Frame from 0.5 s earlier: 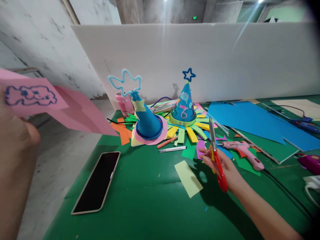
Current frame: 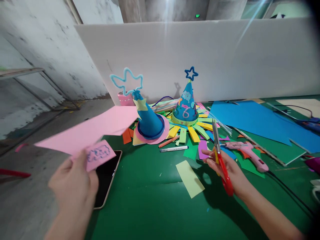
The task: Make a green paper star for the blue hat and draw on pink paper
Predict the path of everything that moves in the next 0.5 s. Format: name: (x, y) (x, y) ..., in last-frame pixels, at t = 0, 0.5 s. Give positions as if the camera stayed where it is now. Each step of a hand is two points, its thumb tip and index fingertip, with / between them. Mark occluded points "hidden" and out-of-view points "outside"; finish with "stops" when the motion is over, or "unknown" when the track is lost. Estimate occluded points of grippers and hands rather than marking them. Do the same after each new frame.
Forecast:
large pink paper sheet: (90, 131) (117, 146)
small pink paper with blue drawing: (98, 155) (150, 179)
left hand: (94, 160)/(92, 155) (143, 171)/(145, 168)

